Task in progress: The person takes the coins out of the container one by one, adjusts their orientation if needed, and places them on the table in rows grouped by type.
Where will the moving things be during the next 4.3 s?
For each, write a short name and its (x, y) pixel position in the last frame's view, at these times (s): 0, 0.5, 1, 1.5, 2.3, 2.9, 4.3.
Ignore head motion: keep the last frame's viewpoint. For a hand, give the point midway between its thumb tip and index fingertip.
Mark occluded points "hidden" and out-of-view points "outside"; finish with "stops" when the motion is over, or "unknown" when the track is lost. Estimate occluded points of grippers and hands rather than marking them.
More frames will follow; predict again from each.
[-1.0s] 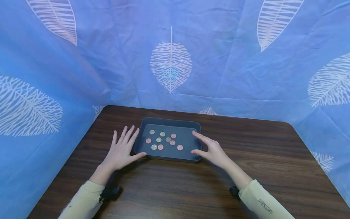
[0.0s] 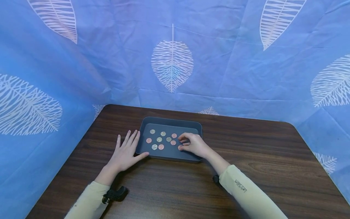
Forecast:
copper coin: (180, 148) (180, 148) (180, 148) (182, 147) (185, 142) (210, 134) (208, 140)
right hand: (182, 144) (182, 148) (182, 148) (185, 149) (189, 143) (214, 131) (213, 139)

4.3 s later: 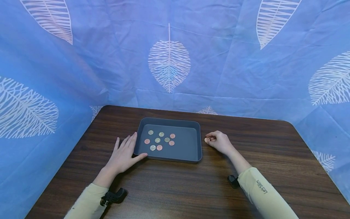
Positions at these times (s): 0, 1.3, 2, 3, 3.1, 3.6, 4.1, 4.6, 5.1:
copper coin: (171, 143) (171, 143) (171, 143) (172, 142) (172, 142) (173, 142) (172, 142) (173, 143) (186, 138)
right hand: (211, 139) (182, 138) (174, 140) (175, 143) (175, 143) (175, 144) (174, 143) (176, 141) (190, 137)

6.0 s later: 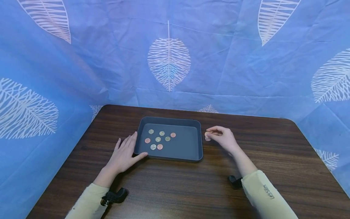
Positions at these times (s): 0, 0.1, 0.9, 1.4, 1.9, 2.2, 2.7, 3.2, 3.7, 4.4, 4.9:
copper coin: (207, 134) (208, 134) (214, 139) (215, 139) (215, 140) (215, 140) hidden hidden hidden (215, 140) (215, 140)
right hand: (211, 132) (212, 133) (218, 138) (219, 138) (219, 139) (218, 138) (213, 133) (205, 133) (201, 132) (183, 134) (167, 138)

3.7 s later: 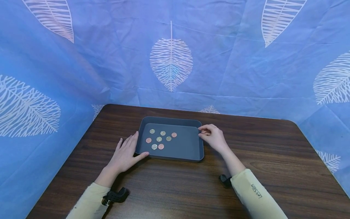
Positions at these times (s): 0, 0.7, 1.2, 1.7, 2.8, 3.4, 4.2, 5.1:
copper coin: (161, 147) (161, 147) (161, 147) (161, 147) (161, 147) (161, 147) (162, 144) (181, 138)
right hand: (203, 133) (185, 134) (169, 138) (163, 143) (163, 148) (163, 147) (166, 143) (185, 137)

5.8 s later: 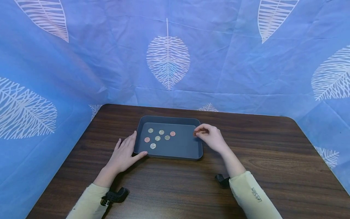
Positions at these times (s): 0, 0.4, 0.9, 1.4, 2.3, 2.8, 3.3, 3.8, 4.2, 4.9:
copper coin: (195, 134) (202, 133) (214, 133) (222, 135) (222, 140) stops
right hand: (200, 133) (207, 132) (220, 132) (227, 134) (227, 138) (227, 138) (227, 138) (227, 138) (227, 137) (205, 130)

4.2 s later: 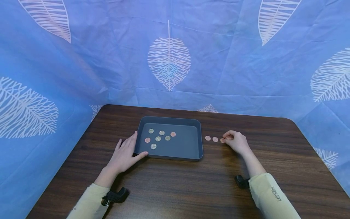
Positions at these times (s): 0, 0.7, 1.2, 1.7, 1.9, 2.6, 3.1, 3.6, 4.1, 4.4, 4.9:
right hand: (227, 138) (205, 130) (190, 131) (171, 136) (166, 137) (156, 143) (156, 145) stops

